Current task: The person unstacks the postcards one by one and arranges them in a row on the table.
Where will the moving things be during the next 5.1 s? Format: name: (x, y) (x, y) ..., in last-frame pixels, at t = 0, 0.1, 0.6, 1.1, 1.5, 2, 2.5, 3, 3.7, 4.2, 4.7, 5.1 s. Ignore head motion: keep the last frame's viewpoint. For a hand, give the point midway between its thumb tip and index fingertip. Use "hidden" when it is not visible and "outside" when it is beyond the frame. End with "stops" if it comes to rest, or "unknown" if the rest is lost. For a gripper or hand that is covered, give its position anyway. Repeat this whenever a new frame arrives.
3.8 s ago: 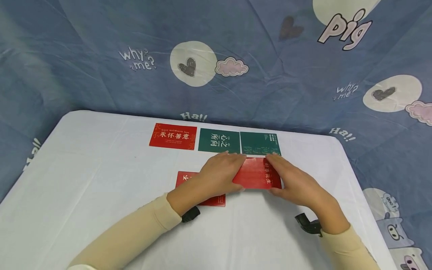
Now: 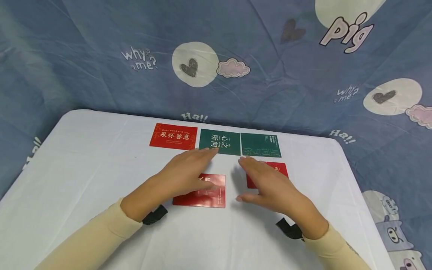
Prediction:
red postcard with bold white characters: (200, 191) (200, 191) (199, 190) (199, 189) (199, 189) (199, 188) (199, 188) (199, 188) (180, 175) (155, 167) (142, 168) (146, 167)
left hand: (209, 169) (202, 173) (181, 189) stops
right hand: (232, 180) (227, 183) (212, 191) (211, 191) (211, 191) (211, 191) (211, 190) (212, 190) (195, 178) (171, 171) (158, 174) (162, 172)

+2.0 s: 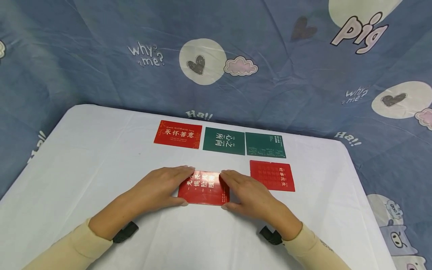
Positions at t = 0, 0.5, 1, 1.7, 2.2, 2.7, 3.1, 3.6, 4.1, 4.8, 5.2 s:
red postcard with bold white characters: (204, 187) (204, 187) (204, 187) (185, 173) (160, 165) (147, 165) (151, 165) (157, 164) (163, 163) stops
right hand: (216, 190) (215, 190) (216, 190) (199, 177) (175, 169) (162, 171) (166, 170) (172, 172) (177, 170) (178, 169) (179, 167)

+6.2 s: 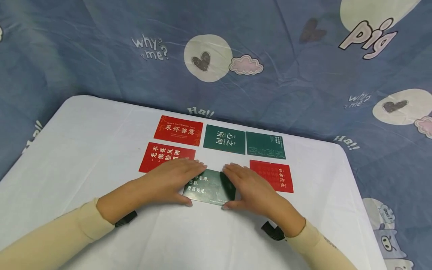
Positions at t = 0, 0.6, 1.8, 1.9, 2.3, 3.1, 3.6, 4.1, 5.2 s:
green postcard with lines of white text: (210, 187) (210, 185) (220, 184) (225, 184) (242, 193) (272, 210) (275, 211) (273, 212) (270, 212)
left hand: (193, 186) (195, 185) (205, 183) (209, 184) (225, 193) (255, 212) (258, 210) (257, 212) (208, 187)
right hand: (217, 188) (219, 191) (229, 187) (233, 188) (249, 196) (275, 214) (277, 214) (275, 215) (242, 191)

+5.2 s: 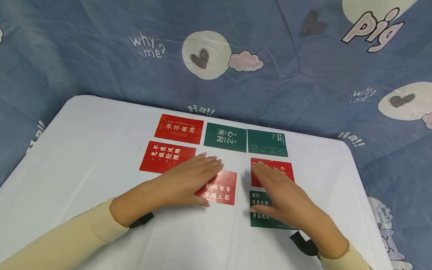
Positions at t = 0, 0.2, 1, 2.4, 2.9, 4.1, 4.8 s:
glossy red postcard with two lines of script: (212, 186) (212, 186) (210, 185) (214, 179) (216, 178) (217, 171) (219, 167)
left hand: (209, 186) (195, 183) (187, 181) (192, 179) (196, 175) (196, 170) (199, 167)
right hand: (244, 189) (236, 189) (223, 192) (226, 186) (229, 179) (229, 176) (231, 174)

